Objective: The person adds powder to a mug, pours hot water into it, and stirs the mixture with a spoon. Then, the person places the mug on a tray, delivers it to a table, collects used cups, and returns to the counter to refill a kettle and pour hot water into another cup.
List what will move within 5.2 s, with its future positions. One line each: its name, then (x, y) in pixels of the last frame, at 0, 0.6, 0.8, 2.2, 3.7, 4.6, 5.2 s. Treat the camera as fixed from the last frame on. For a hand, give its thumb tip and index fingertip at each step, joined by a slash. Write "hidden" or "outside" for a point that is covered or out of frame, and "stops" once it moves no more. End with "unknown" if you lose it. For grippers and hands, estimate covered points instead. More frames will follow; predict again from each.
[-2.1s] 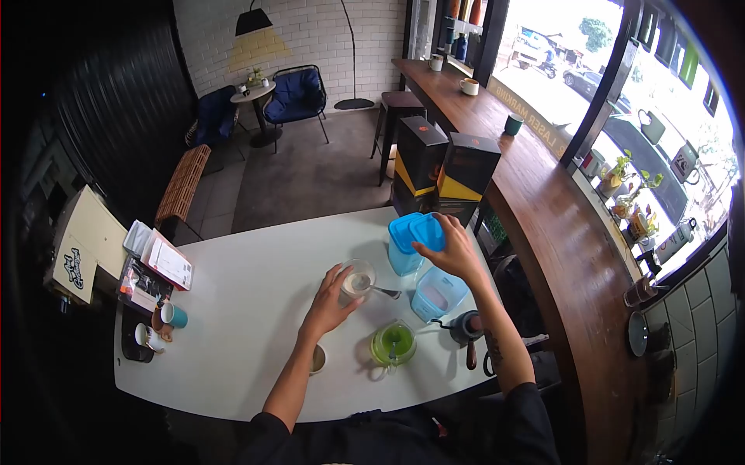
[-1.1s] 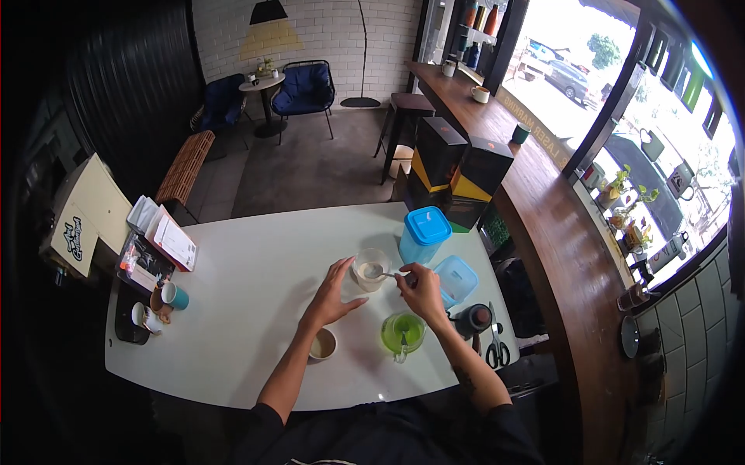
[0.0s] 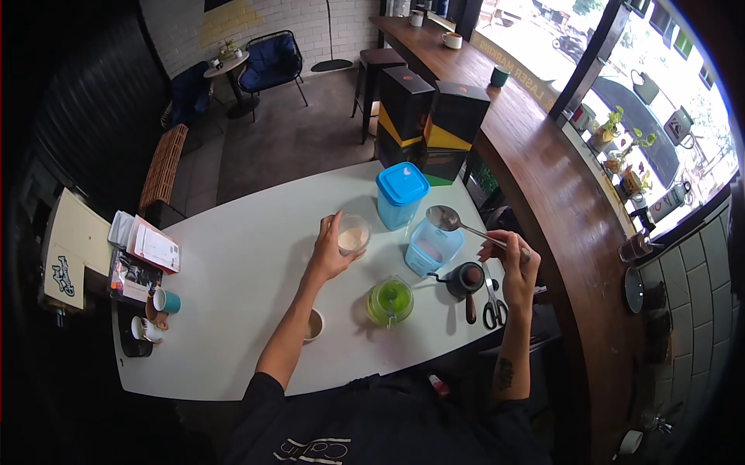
long metal spoon: (468, 229) (453, 241) (451, 239) (456, 241) (458, 261) (448, 256) (448, 256)
ceramic mug: (311, 324) (311, 324) (307, 323) (337, 298) (338, 297) (336, 308) (341, 349)
black gooseneck kettle: (466, 279) (466, 279) (466, 279) (466, 279) (466, 279) (462, 281) (437, 360)
left hand: (360, 254)/(340, 210) (315, 329)/(288, 294) (320, 342)/(289, 309) (355, 310)/(330, 277) (349, 314)/(324, 283) (342, 325)/(325, 291) (342, 368)/(344, 331)
right hand: (512, 234)/(488, 236) (464, 236)/(465, 239) (463, 234)/(464, 237) (490, 230)/(481, 238) (494, 271)/(485, 272) (465, 303)/(484, 271) (437, 387)/(454, 359)

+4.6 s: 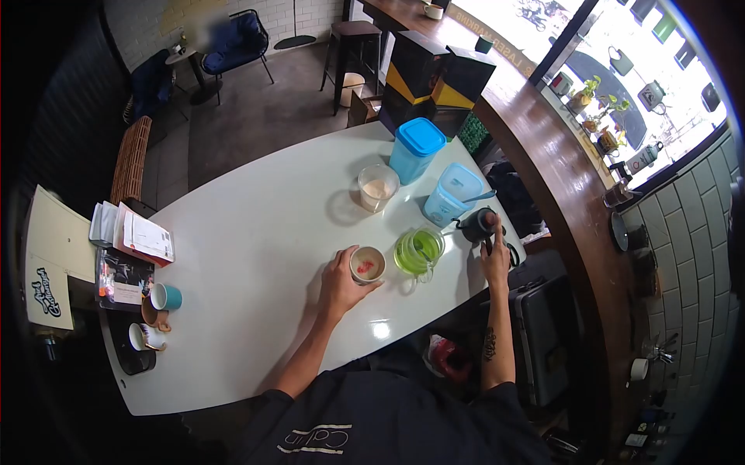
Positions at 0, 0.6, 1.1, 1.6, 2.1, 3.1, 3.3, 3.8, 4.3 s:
ceramic mug: (367, 265) (381, 306) (384, 313) (367, 331) (350, 345) stops
black gooseneck kettle: (480, 226) (482, 296) (449, 301) (431, 310) (398, 342) (395, 344) (406, 349) stops
left hand: (378, 281)/(357, 247) (387, 325)/(384, 285) (389, 334)/(387, 292) (376, 352)/(368, 310) (359, 368)/(347, 326) (353, 363)/(342, 320) stops
right hand: (485, 246)/(501, 214) (484, 323)/(499, 291) (452, 335)/(445, 302) (434, 344)/(416, 319) (406, 369)/(384, 350) (393, 376)/(373, 352) (402, 380)/(383, 358) (398, 376)/(381, 354) (401, 375)/(391, 352)

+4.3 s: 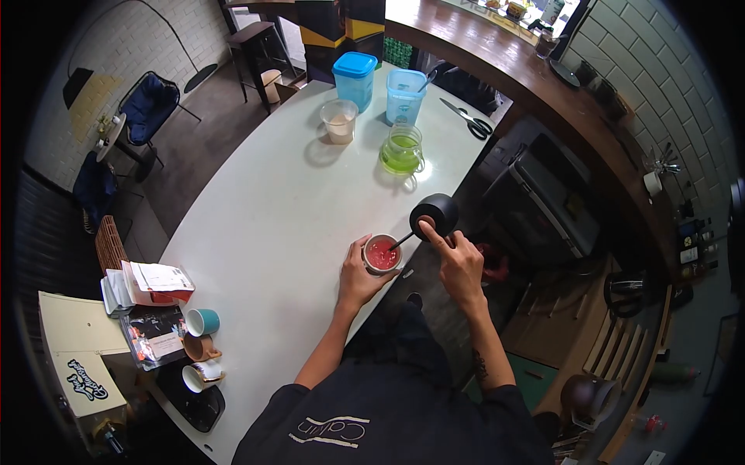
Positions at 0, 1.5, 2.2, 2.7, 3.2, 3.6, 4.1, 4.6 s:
ceramic mug: (382, 255) hidden (382, 255) (381, 255) (381, 255) (382, 255) (359, 247) (308, 255)
black gooseneck kettle: (434, 217) (435, 212) (425, 210) (424, 211) (427, 210) (430, 206) (428, 213) (406, 203)
right hand: (446, 249)/(424, 222) (451, 246)/(421, 225) (441, 246)/(406, 235) (443, 245)/(406, 237) (442, 246)/(410, 234) (444, 239)/(416, 221) (438, 237)/(444, 198) (415, 223)/(417, 188)

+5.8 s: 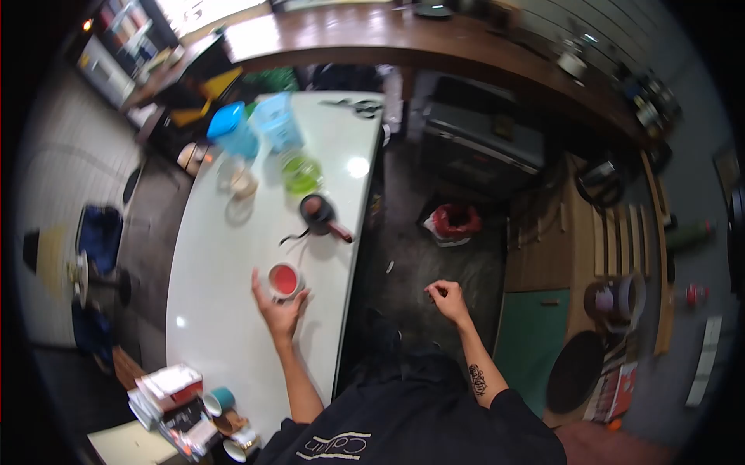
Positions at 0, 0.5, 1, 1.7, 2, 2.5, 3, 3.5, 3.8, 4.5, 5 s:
round dark serving tray: (575, 372) (575, 372) (576, 375) (568, 377) (568, 381) (566, 373) (503, 348) (398, 403) (373, 424) (327, 378) (324, 370)
left hand: (304, 289)/(256, 270) (502, 310)/(503, 298) (552, 372)/(545, 366) (544, 371)/(540, 371) (551, 371)/(546, 376) (549, 349)/(543, 352) (445, 376)/(450, 363) (389, 450)/(384, 435) (381, 461)/(374, 449) (359, 428)/(346, 413) (361, 420)/(346, 410)
right hand: (430, 286)/(427, 289) (536, 377)/(531, 377) (529, 437)/(528, 435) (531, 441)/(530, 438) (526, 446)/(525, 443) (549, 436)/(540, 432) (564, 318)/(544, 309) (417, 324)/(409, 321) (370, 347)/(363, 346) (335, 183)/(335, 182) (294, 161)/(311, 161)

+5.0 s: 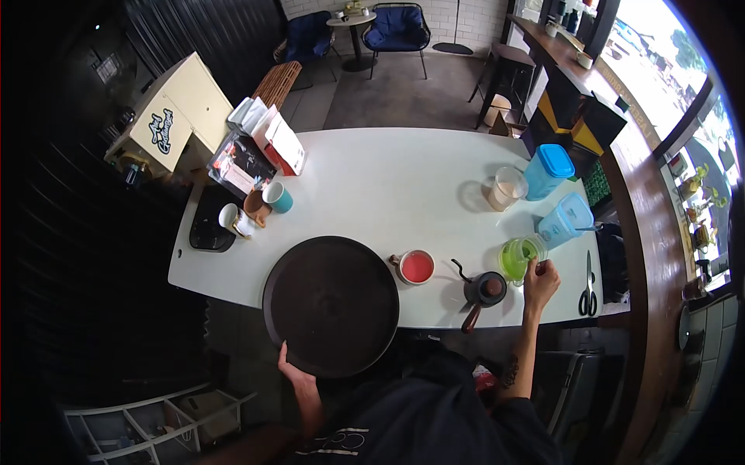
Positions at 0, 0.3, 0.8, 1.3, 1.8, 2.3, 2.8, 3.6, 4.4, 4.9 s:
round dark serving tray: (331, 306) (330, 303) (330, 301) (330, 300) (326, 296) (323, 292) (323, 283) stops
metal spoon: (530, 259) (539, 247) (475, 248) (434, 257) (435, 263) (425, 273) stops
right hand: (535, 254)/(537, 272) (553, 242)/(554, 252) (509, 236)/(507, 245) (444, 248)/(443, 249) (445, 265)/(445, 263) (435, 275)/(437, 272) (439, 288)/(437, 279) (432, 289)/(431, 284) (434, 284)/(432, 281) (441, 286)/(439, 281)

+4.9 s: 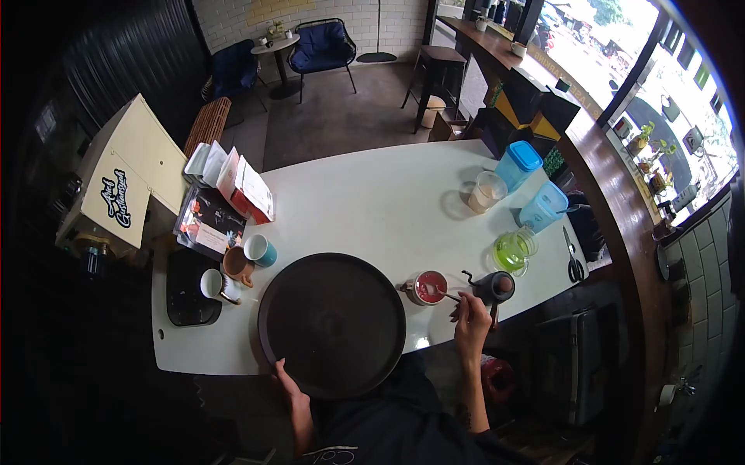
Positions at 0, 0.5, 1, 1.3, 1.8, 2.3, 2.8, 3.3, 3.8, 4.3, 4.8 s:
left hand: (279, 358)/(283, 354) (280, 358)/(285, 352) (279, 357)/(284, 352) (279, 357)/(284, 352) (279, 358)/(285, 352) (281, 360)/(284, 357) (277, 358)/(279, 356) (291, 356)/(273, 358) (361, 338)/(352, 327) (406, 328)/(402, 316) (411, 285)/(406, 284)

